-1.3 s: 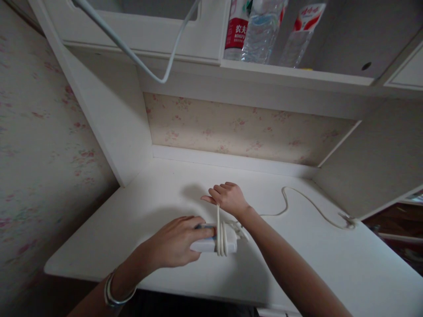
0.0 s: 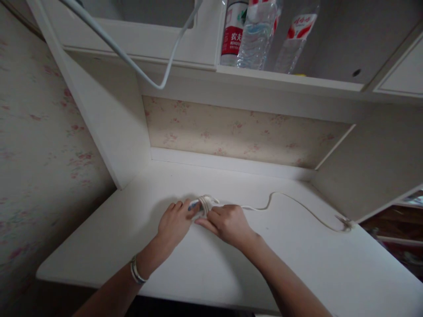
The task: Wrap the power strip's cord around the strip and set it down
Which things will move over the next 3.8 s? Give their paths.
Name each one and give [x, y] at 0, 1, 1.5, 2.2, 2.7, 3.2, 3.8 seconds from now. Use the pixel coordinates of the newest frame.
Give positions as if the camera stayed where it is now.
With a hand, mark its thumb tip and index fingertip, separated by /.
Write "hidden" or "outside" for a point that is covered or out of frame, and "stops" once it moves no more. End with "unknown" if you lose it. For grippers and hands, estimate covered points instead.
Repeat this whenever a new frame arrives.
white power strip with cord: [200, 210] [218, 241] [210, 213] [214, 227] [223, 247] [213, 220] [202, 210]
left hand: [189, 216]/[200, 206] [200, 251]/[214, 238] [193, 223]/[199, 210] [201, 234]/[206, 224] [213, 263]/[217, 241] [208, 232]/[207, 215] [195, 220]/[199, 208]
right hand: [201, 221]/[213, 221] [213, 188]/[219, 205] unknown

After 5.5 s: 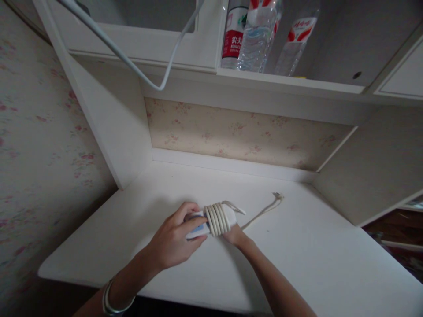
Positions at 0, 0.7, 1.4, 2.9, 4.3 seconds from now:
white power strip with cord: [211, 221] [207, 212] [227, 255] [204, 214] [213, 220]
left hand: [202, 234]/[208, 221] [199, 225]/[201, 223] [217, 270]/[214, 265] [197, 226]/[205, 218] [204, 233]/[206, 214]
right hand: [210, 215]/[213, 226] [209, 225]/[214, 232] [214, 201]/[218, 215] [216, 235]/[222, 238] [217, 222]/[219, 228]

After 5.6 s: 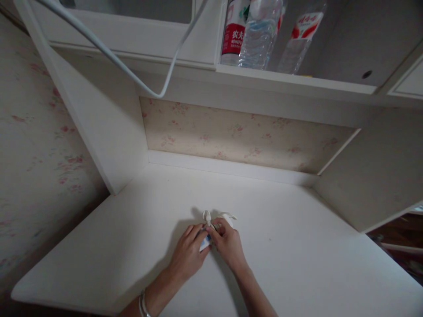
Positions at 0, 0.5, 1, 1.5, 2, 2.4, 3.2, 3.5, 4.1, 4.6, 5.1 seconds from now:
white power strip with cord: [213, 232] [210, 227] [215, 224] [228, 217] [282, 203] [284, 204] [281, 200] [280, 198] stops
left hand: [208, 244]/[212, 232] [207, 248]/[208, 232] [201, 253]/[206, 233] [199, 243]/[203, 235] [200, 244]/[205, 236] [201, 243]/[205, 235] [201, 245]/[207, 240] [201, 245]/[208, 241] [200, 243]/[206, 241] stops
right hand: [209, 226]/[208, 227] [211, 228]/[207, 225] [208, 244]/[211, 221] [234, 232]/[234, 216] [283, 211]/[290, 204] [285, 212]/[294, 206] [283, 208]/[288, 199] [282, 207]/[287, 197] [283, 208]/[286, 197] [282, 209]/[285, 196] [280, 205]/[283, 196]

